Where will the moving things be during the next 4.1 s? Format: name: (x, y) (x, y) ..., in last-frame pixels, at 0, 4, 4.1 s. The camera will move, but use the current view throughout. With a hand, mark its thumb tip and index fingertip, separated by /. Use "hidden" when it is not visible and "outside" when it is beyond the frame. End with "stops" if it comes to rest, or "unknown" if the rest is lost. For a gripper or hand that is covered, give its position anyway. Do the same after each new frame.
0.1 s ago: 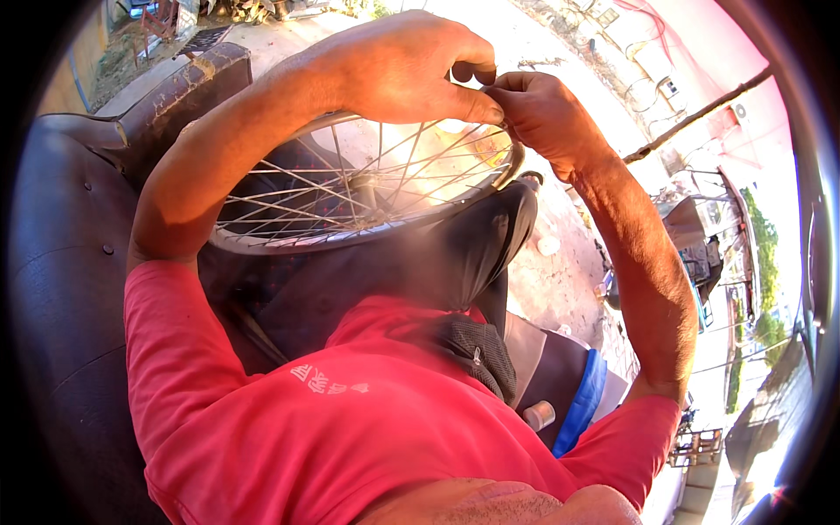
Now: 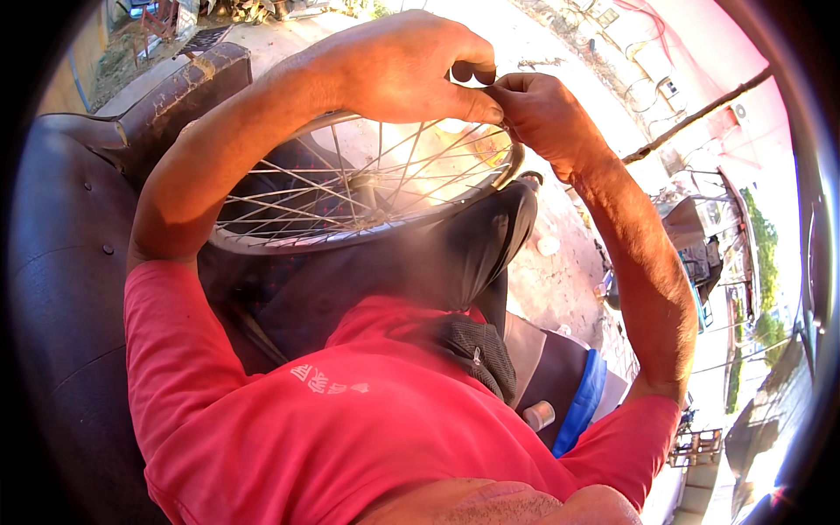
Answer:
spoked metal bicycle wheel: (364, 181) (400, 189) (415, 191)
left hand: (485, 111)/(477, 77) (444, 103)/(452, 79) (434, 101)/(450, 80)
right hand: (473, 102)/(483, 106) (547, 282)/(541, 278) (544, 300)/(538, 295)

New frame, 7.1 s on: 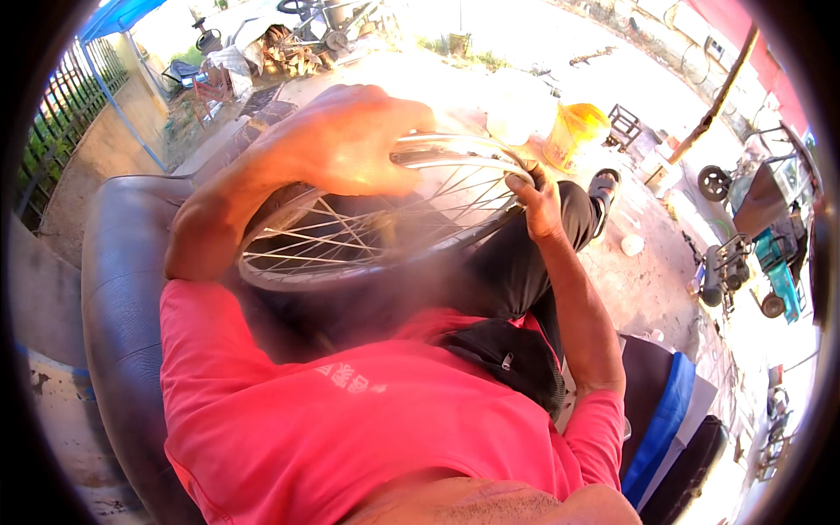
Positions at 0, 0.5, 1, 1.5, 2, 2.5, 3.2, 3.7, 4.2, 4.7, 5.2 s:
spoked metal bicycle wheel: (387, 214) (383, 230) (371, 231) (363, 246) (366, 239) (365, 242) (371, 238) stops
left hand: (408, 176)/(423, 137) (427, 186)/(443, 142) (431, 174)/(452, 126) (433, 185)/(444, 147) (425, 186)/(449, 134) (424, 191)/(453, 140) (428, 190)/(456, 138) (428, 189)/(460, 137) (427, 193)/(456, 144) (426, 192)/(455, 143) (420, 195)/(450, 145)
right hand: (512, 179)/(509, 163) (536, 160)/(539, 171) (530, 157)/(537, 170) stops

